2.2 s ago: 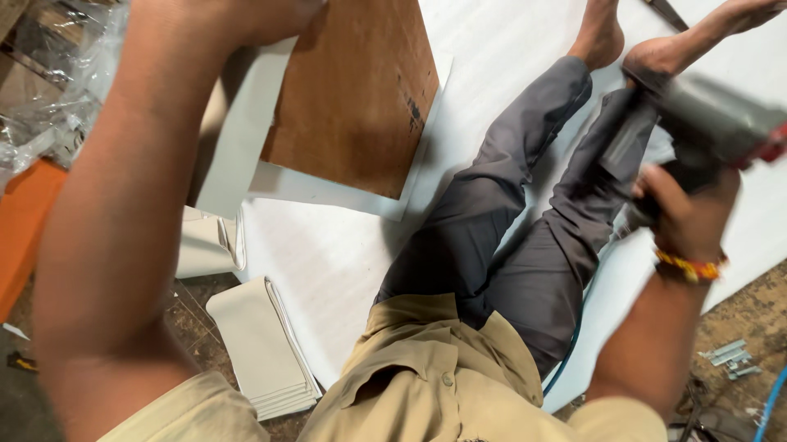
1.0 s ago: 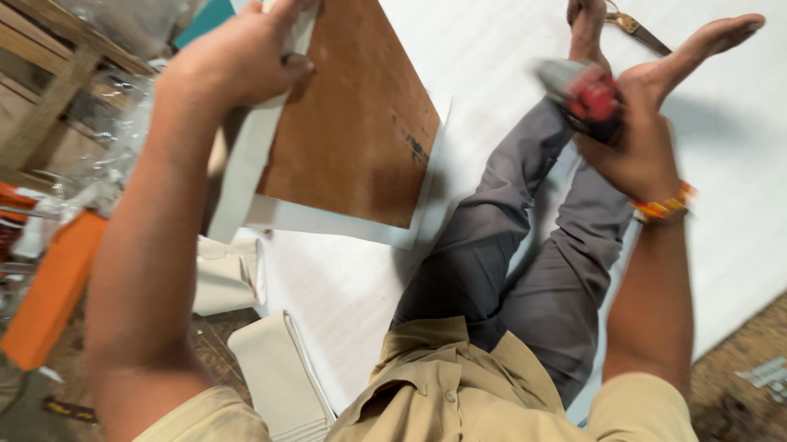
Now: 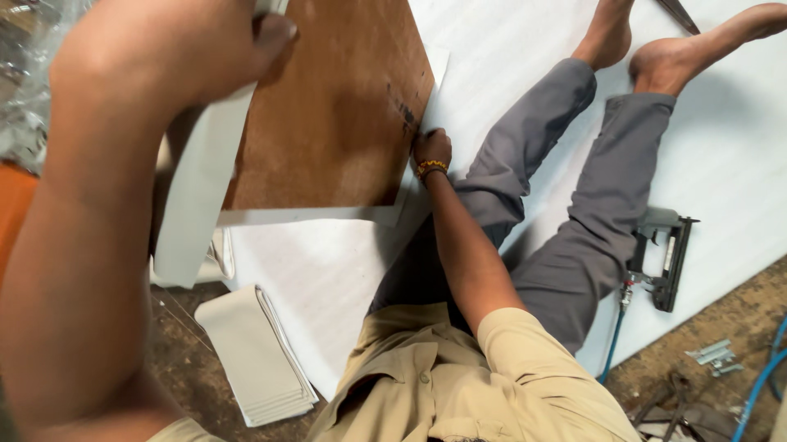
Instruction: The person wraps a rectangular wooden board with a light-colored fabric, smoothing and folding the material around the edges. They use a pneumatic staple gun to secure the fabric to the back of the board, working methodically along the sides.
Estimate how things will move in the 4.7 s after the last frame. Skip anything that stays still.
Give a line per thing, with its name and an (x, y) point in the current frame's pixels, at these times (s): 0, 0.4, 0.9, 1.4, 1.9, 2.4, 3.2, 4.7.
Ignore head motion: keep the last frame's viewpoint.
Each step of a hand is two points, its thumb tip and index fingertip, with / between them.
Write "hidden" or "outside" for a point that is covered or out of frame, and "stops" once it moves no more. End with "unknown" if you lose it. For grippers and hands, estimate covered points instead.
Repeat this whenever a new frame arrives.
wooden board wrapped in beige fabric: (317, 104) (311, 87) (278, 69) (370, 65) (380, 82) (321, 143) (299, 134) (488, 161)
left hand: (280, 30)/(256, 7) (276, 45)/outside (157, 244)/(126, 222) (382, 156)/(380, 144) (408, 159)/(408, 148) (268, 439)/(277, 402) (291, 59)/outside (486, 145)/(467, 88)
right hand: (415, 121)/(427, 130) (417, 124)/(420, 131) outside outside (439, 55)/(420, 32) (344, 118)/(332, 98) (309, 73)/(300, 66) (640, 93)/(684, 24)

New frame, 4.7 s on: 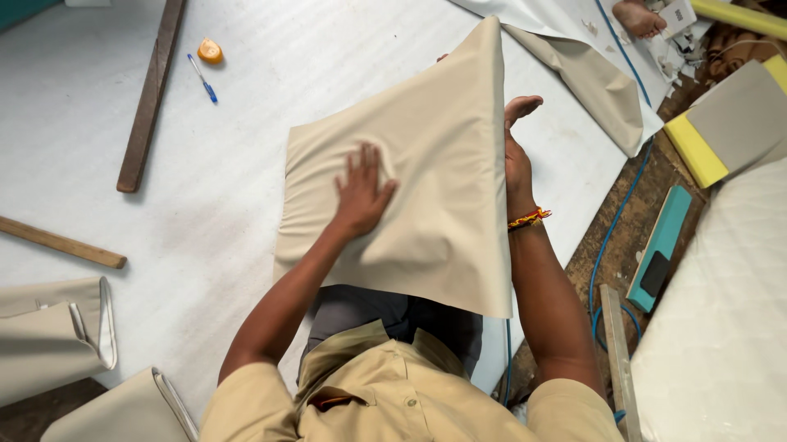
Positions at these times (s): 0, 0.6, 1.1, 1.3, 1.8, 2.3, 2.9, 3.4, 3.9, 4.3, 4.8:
wooden board wrapped in beige fabric: (406, 190) (392, 185) (385, 179) (379, 173) (346, 166) (280, 135) (236, 164) (249, 169) (334, 121) (375, 160) (399, 177)
left hand: (399, 182)/(375, 143) (415, 91)/(425, 66) (499, 185)/(503, 140) (544, 273)/(549, 212) (384, 231)/(393, 207) (283, 195)/(262, 191) (215, 194)/(183, 182) (218, 213)/(208, 209) (367, 260)/(376, 242) (257, 212)/(255, 200) (445, 162)/(412, 109)
right hand: (497, 131)/(507, 98) (485, 104)/(447, 106) (489, 121)/(461, 111) (482, 101)/(457, 95) (422, 40)/(396, 58) (315, 12)/(291, 42) outside/(228, 9) (248, 5)/outside (361, 34)/(340, 62) (460, 90)/(445, 73) (491, 127)/(473, 119)

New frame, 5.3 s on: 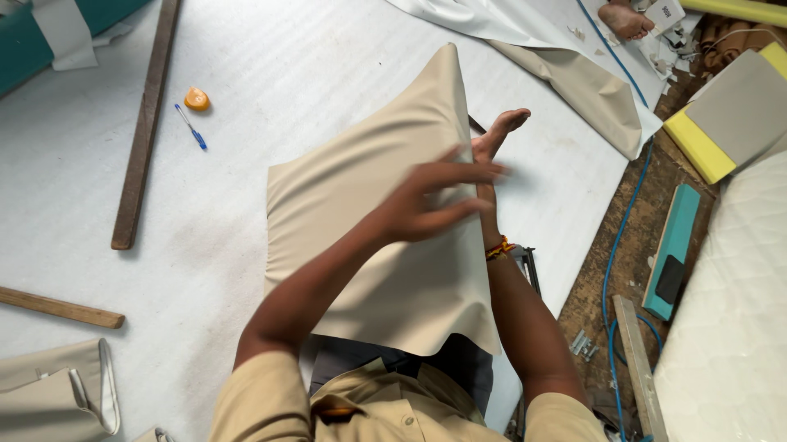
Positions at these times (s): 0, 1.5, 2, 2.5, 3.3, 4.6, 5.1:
wooden board wrapped in beige fabric: (387, 215) (305, 198) (338, 234) (401, 237) (407, 169) (404, 186) (397, 172)
left hand: (477, 209)/(495, 181) (301, 194)/(262, 121) (374, 212)/(342, 97) (426, 173)/(405, 105) (386, 193)/(375, 148) (477, 270)/(445, 154) (367, 80)/(352, 55)
right hand: (482, 156)/(467, 140) (339, 138)/(314, 157) (364, 134)/(355, 147) unknown

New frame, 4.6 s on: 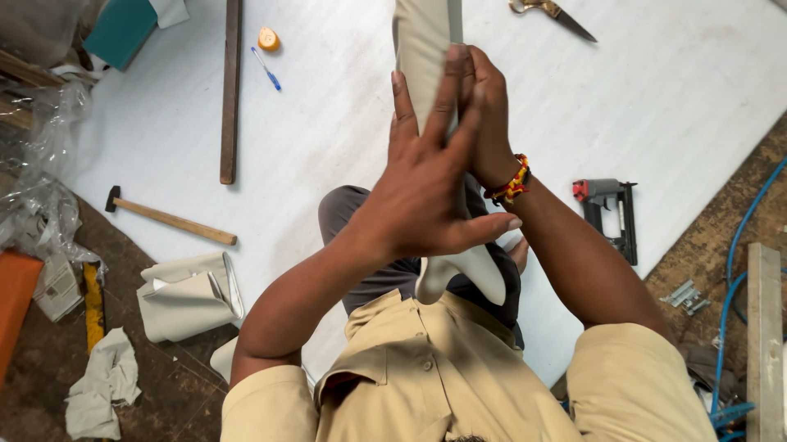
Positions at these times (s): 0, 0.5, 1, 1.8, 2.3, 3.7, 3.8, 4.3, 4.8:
wooden board wrapped in beige fabric: (437, 123) (441, 104) (449, 108) (459, 119) (456, 108) (417, 118) (414, 110) (428, 98) (471, 100)
left hand: (510, 216)/(474, 84) outside outside outside outside (428, 109)/(382, 24) (418, 99)/(383, 23) (426, 88)/outside (476, 76)/(461, 1)
right hand: (464, 56)/(440, 78) (475, 36)/(443, 57) (489, 46)/(456, 62) (502, 46)/(468, 64) (496, 43)/(462, 63) (442, 47)/(414, 63) (443, 45)/(413, 56) (455, 36)/(443, 4) (502, 40)/(467, 63)

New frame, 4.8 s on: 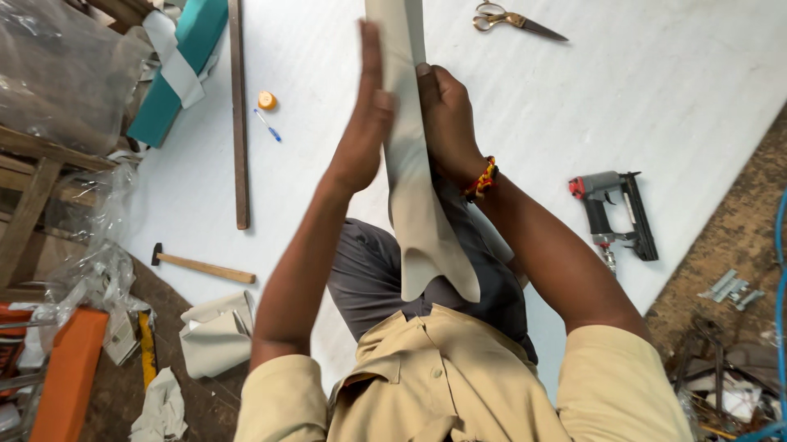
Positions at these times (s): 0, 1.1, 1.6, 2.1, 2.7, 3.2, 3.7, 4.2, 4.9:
wooden board wrapped in beige fabric: (406, 123) (342, 164) (332, 168) (335, 170) (329, 168) (329, 166) (334, 164) (305, 166) (273, 207)
gray and red pneumatic staple gun: (615, 212) (615, 212) (613, 206) (602, 188) (378, 126) (373, 131) (506, 138) (564, 217) (563, 221)
left hand: (395, 103)/(372, 43) (329, 143)/(322, 76) (289, 160)/(293, 115) (301, 157)/(298, 96) (296, 160)/(292, 103) (297, 159)/(293, 98) (319, 153)/(297, 82) (408, 424)/(451, 399) (379, 388)/(378, 381)
right hand: (423, 66)/(403, 90) (331, 83)/(326, 104) (575, 196)/(595, 196) (586, 202)/(609, 193) (403, 153)/(395, 138) (405, 158)/(393, 138) (504, 167)/(520, 139) (539, 229)/(553, 213) (374, 256)/(371, 221)

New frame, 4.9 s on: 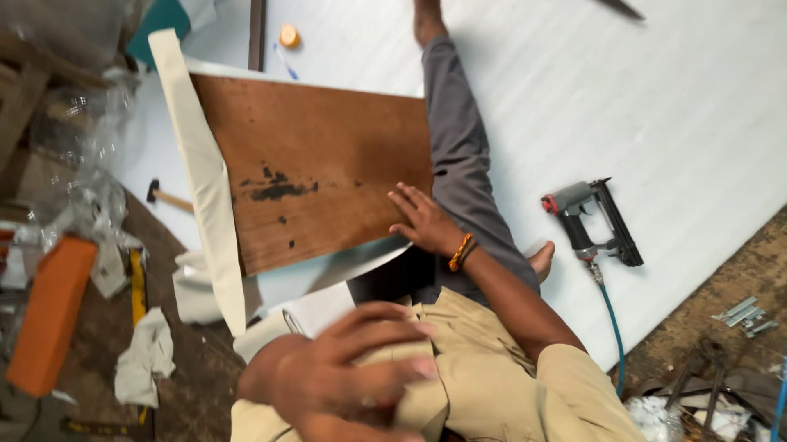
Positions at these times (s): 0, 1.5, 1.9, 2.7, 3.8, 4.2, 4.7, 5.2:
wooden board wrapped in beige fabric: (307, 178) (328, 179) (320, 169) (370, 65) (352, 104) (322, 102) (306, 143) (235, 206)
left hand: (414, 406)/(423, 409) (208, 248)/(208, 233) (215, 260)/(212, 239) (405, 247)/(396, 231) (441, 233)/(424, 191) (432, 200)/(423, 174) (378, 214)/(372, 168) (458, 225)/(389, 184)
right hand: (389, 230)/(390, 192) (429, 147)/(437, 132) (414, 129)/(437, 117) (418, 3)/outside (455, 98)/(447, 70) (449, 148)/(451, 117) (438, 150)/(433, 129) (413, 244)/(416, 231)

